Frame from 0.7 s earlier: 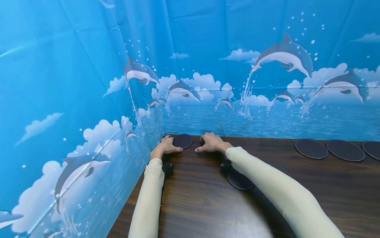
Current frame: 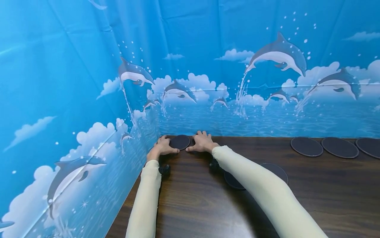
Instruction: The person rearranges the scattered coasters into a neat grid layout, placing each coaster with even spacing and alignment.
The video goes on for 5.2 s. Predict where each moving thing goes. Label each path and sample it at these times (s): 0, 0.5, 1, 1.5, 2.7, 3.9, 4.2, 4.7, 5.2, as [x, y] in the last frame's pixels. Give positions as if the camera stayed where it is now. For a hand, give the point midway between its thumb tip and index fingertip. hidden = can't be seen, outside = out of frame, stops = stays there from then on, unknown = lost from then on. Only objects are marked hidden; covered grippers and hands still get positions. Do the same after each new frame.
dark round coaster: [180, 142] [181, 142] [182, 142] [182, 139] [200, 137] [235, 138] [241, 137] [253, 138] [263, 142]
left hand: [171, 145] [171, 145] [172, 146] [173, 143] [190, 140] [224, 139] [229, 139] [240, 140] [248, 145]
right hand: [185, 144] [183, 145] [183, 144] [184, 141] [203, 138] [238, 138] [245, 138] [257, 139] [268, 142]

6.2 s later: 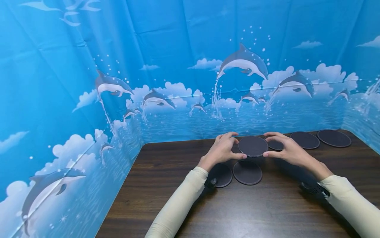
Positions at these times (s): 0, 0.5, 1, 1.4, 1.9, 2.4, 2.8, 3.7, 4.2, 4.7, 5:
dark round coaster: [253, 146] [265, 157] [273, 163] [277, 166] [278, 169] stops
left hand: [238, 150] [250, 162] [258, 169] [261, 174] [260, 176] [259, 177] [258, 176] [263, 141] [265, 136] [263, 139] [263, 147]
right hand: [259, 147] [271, 159] [280, 163] [284, 166] [283, 169] [283, 171] [283, 170] [286, 154] [290, 147] [290, 141] [287, 141]

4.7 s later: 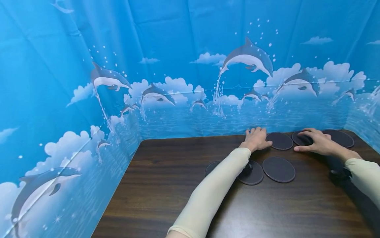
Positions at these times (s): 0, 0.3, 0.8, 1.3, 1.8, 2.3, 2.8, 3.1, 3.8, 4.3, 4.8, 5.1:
dark round coaster: [279, 141] [279, 141] [279, 141] [280, 141] [280, 141] [280, 143] [280, 143] [280, 143] [279, 143] [277, 139] [268, 141] [263, 141]
left hand: [264, 137] [265, 146] [266, 146] [267, 145] [267, 146] [266, 146] [265, 148] [265, 146] [264, 142] [261, 138] [254, 142] [249, 142]
right hand: [292, 141] [289, 141] [288, 139] [287, 140] [285, 141] [285, 142] [285, 142] [284, 143] [283, 143] [281, 137] [273, 139] [269, 139]

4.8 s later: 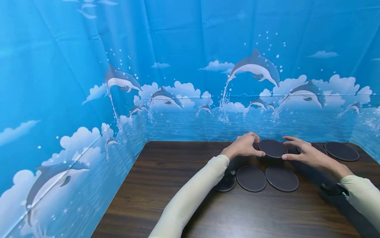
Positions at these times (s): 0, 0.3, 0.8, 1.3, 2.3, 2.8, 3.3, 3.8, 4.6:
dark round coaster: [273, 148] [268, 147] [259, 148] [252, 150] [242, 158] [240, 166] [234, 174] [225, 186] [221, 204]
left hand: [258, 149] [254, 148] [245, 150] [237, 153] [225, 160] [223, 167] [216, 177] [208, 189] [202, 206]
right hand: [278, 147] [273, 146] [264, 146] [257, 147] [249, 159] [247, 167] [242, 174] [233, 187] [228, 204]

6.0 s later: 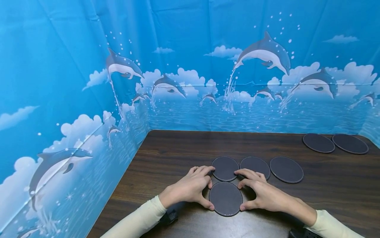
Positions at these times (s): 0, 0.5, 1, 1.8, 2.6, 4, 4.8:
left hand: [207, 199] [204, 195] [211, 176] [231, 159] [265, 145] [297, 143] [295, 144]
right hand: [233, 199] [237, 194] [264, 188] [300, 172] [318, 157] [325, 150] [324, 144]

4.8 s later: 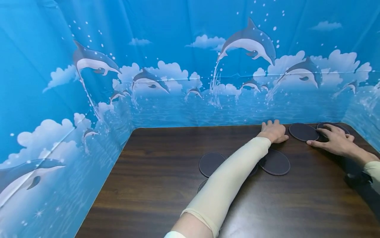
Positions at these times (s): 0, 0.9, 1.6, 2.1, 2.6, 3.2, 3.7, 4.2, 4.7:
dark round coaster: [304, 132] [302, 133] [300, 133] [300, 133] [300, 133] [296, 131] [286, 134] [275, 141] [265, 147]
left hand: [281, 137] [284, 135] [285, 138] [285, 138] [283, 138] [278, 133] [267, 137] [253, 144] [243, 149]
right hand: [309, 136] [308, 135] [305, 137] [306, 137] [305, 137] [302, 133] [293, 136] [283, 146] [273, 150]

